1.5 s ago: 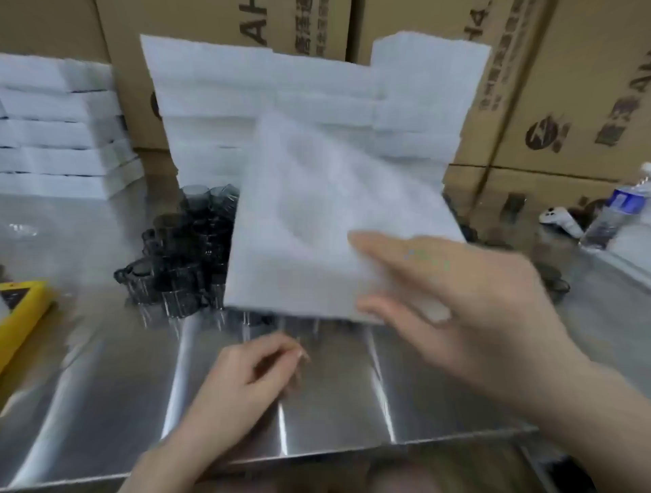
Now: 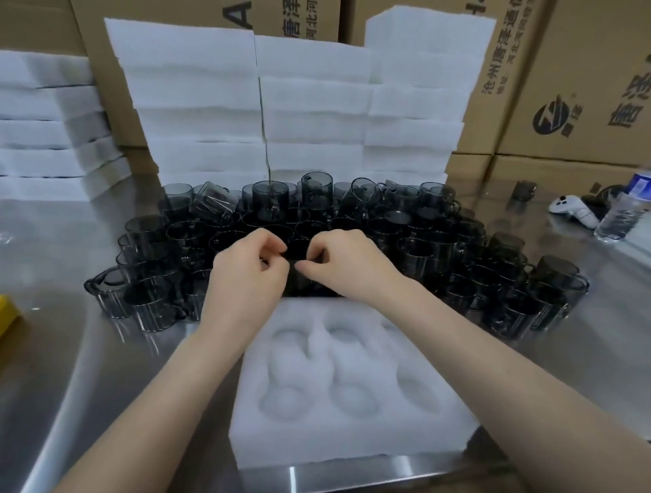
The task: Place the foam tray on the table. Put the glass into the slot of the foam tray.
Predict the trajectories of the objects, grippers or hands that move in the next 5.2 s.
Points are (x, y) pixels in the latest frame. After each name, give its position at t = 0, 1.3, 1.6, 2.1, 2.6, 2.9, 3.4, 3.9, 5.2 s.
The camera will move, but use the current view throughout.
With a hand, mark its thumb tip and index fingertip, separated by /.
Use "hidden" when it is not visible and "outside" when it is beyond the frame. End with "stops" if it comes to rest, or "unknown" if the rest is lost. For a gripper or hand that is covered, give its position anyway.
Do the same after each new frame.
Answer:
smoky glass mug: (300, 260) (323, 258) (326, 264) (320, 251) (320, 253) (330, 265) (304, 240) (316, 251) (325, 261)
left hand: (271, 259)/(287, 248) (341, 286)/(323, 224) (338, 295)/(328, 244) (330, 282)/(316, 231) (330, 277)/(321, 233) (343, 289)/(337, 237) (317, 271)/(290, 230) (328, 284)/(317, 230) (329, 297)/(325, 233)
right hand: (293, 264)/(305, 262) (310, 270)/(324, 251) (315, 248)/(336, 249) (337, 242)/(315, 226) (313, 279)/(323, 241) (313, 251)/(333, 244) (339, 233)/(316, 210) (320, 267)/(324, 227) (341, 230)/(347, 242)

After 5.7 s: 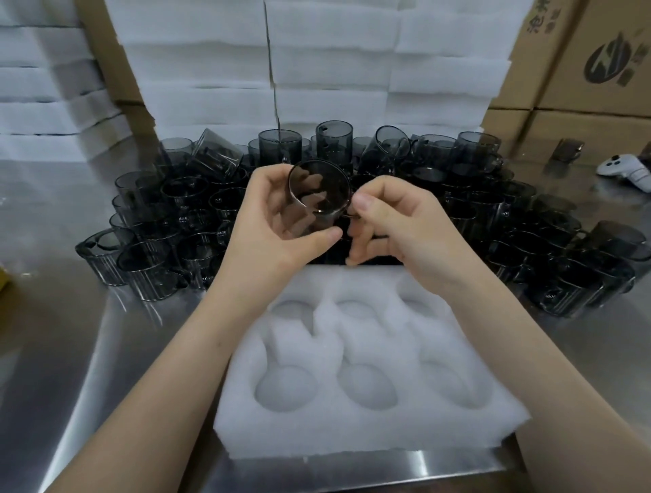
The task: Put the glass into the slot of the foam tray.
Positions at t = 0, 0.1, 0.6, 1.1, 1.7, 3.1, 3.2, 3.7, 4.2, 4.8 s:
smoky glass mug: (319, 193) (318, 203) (319, 202) (336, 212) (343, 221) (369, 197) (367, 199) (369, 206) (359, 203) (365, 201)
left hand: (338, 238)/(308, 182) (342, 242)/(319, 179) (333, 224)/(318, 172) (334, 216)/(339, 207) (372, 261)/(343, 184) (384, 246)/(367, 164) (378, 243)/(366, 169) (372, 233)/(360, 189) (366, 238)/(339, 148) (363, 236)/(356, 161)
right hand: (352, 201)/(353, 216) (347, 203)/(361, 228) (368, 202)/(340, 206) (371, 195)/(353, 206) (364, 188)/(395, 242) (380, 170)/(362, 151) (386, 168)/(359, 152) (382, 167)/(360, 164) (376, 169)/(342, 177) (391, 154)/(320, 182)

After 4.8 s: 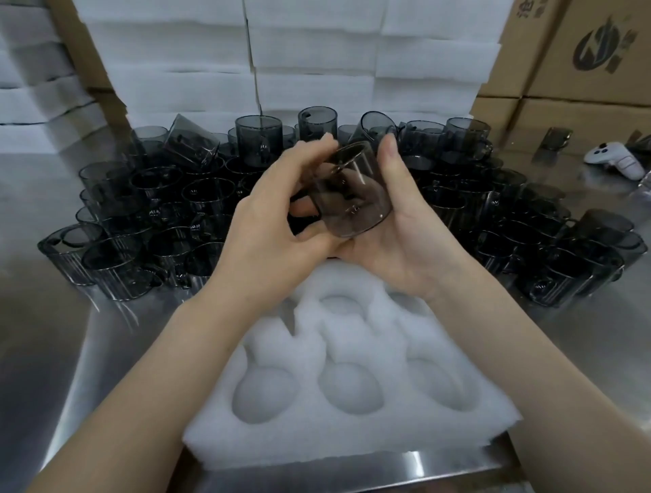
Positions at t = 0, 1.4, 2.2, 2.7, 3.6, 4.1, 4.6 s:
smoky glass mug: (348, 190) (336, 193) (274, 283) (272, 300) (277, 297) stops
smoky glass mug: hidden hidden (373, 209) (373, 209) (377, 208) (363, 188) (344, 190)
left hand: (346, 227)/(337, 146) (298, 216)/(301, 152) (229, 347)/(244, 256) (236, 338)/(270, 287) (334, 237)/(359, 227) (350, 229)/(347, 168) (343, 218)/(334, 159)
right hand: (373, 138)/(299, 171) (344, 191)/(314, 165) (268, 313)/(242, 245) (268, 313)/(251, 262) (369, 210)/(372, 153) (335, 191)/(350, 153) (337, 200)/(344, 157)

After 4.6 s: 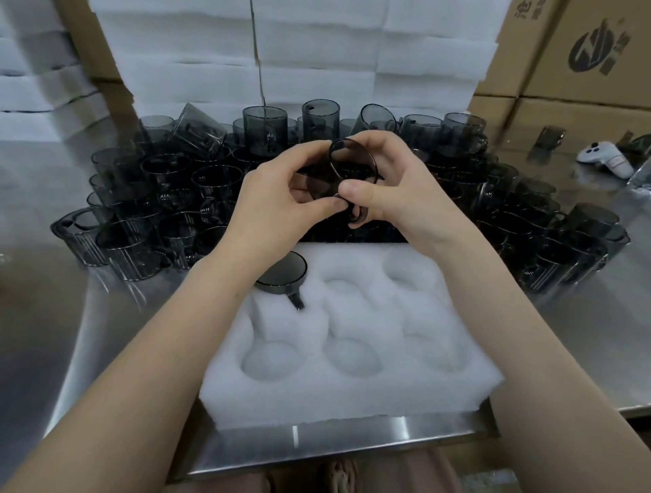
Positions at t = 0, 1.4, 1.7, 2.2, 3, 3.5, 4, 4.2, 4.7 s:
smoky glass mug: (348, 175) (348, 186) (352, 201) (339, 168) (356, 193) (343, 170) (355, 181) (346, 187) (345, 189)
left hand: (346, 203)/(338, 148) (345, 216)/(343, 157) (353, 231)/(353, 169) (344, 203)/(332, 113) (350, 222)/(354, 155) (343, 203)/(344, 148) (341, 217)/(342, 139) (349, 231)/(340, 129) (358, 219)/(364, 151)
right hand: (340, 186)/(347, 146) (341, 193)/(357, 163) (350, 164)/(370, 176) (365, 153)/(324, 158) (360, 154)/(384, 173) (364, 176)/(361, 157) (382, 140)/(364, 168) (343, 183)/(365, 173) (321, 191)/(337, 159)

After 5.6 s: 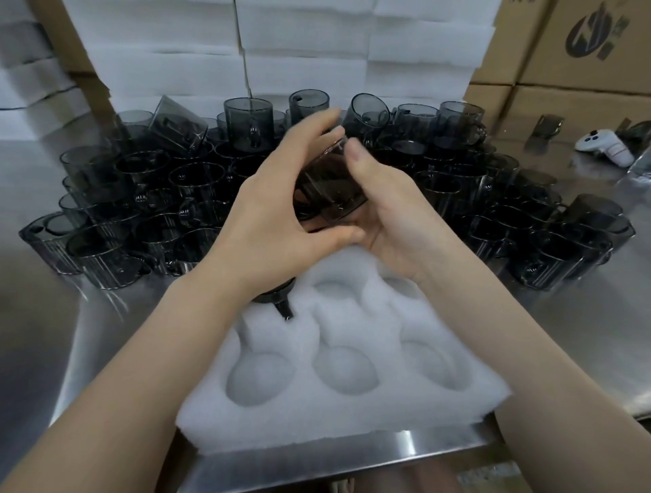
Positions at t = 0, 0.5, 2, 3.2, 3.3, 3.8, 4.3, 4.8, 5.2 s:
smoky glass mug: (332, 184) (337, 187) (344, 186) (325, 185) (323, 183) (333, 197) (326, 181) (328, 195) (352, 191)
left hand: (358, 232)/(336, 119) (350, 225)/(347, 135) (363, 233)/(337, 118) (345, 221)/(334, 134) (348, 221)/(332, 135) (346, 231)/(345, 145) (337, 213)/(333, 140) (331, 232)/(343, 127) (337, 229)/(342, 140)
right hand: (343, 145)/(306, 161) (348, 137)/(304, 160) (358, 148)/(352, 126) (373, 147)/(355, 155) (375, 145)/(350, 160) (390, 115)/(369, 183) (363, 136)/(353, 166) (336, 176)/(331, 138) (349, 193)/(333, 170)

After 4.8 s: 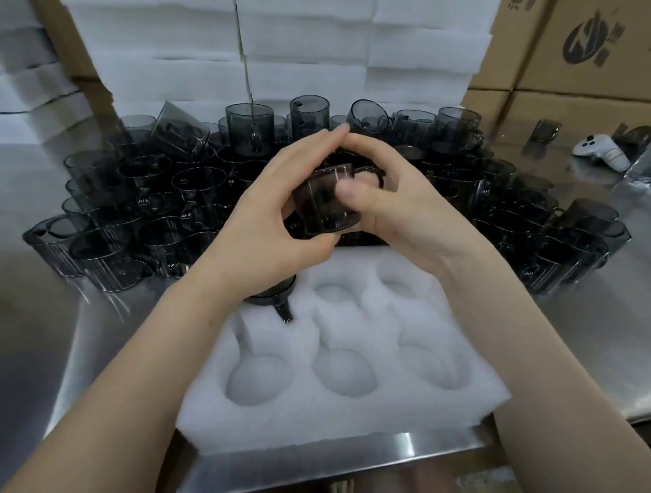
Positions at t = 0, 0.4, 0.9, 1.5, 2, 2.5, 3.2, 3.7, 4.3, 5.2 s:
smoky glass mug: (328, 199) (352, 195) (343, 245) (341, 262) (339, 269) (337, 273) (337, 279) stops
smoky glass mug: hidden hidden (342, 169) (342, 169) (342, 169) (342, 169) (342, 169) (342, 169) (336, 172) (288, 163)
left hand: (330, 236)/(342, 133) (336, 233)/(342, 146) (332, 285)/(335, 216) (327, 278)/(350, 240) (324, 289)/(335, 263) (329, 278)/(343, 246) (334, 292)/(351, 257) (335, 291)/(348, 253) (333, 285)/(342, 250) (324, 210)/(298, 143)
right hand: (336, 181)/(331, 144) (349, 198)/(333, 175) (323, 250)/(318, 215) (316, 283)/(327, 253) (307, 291)/(333, 260) (322, 284)/(313, 262) (326, 297)/(321, 244) (361, 156)/(345, 152) (318, 185)/(332, 182) (324, 181)/(319, 163)

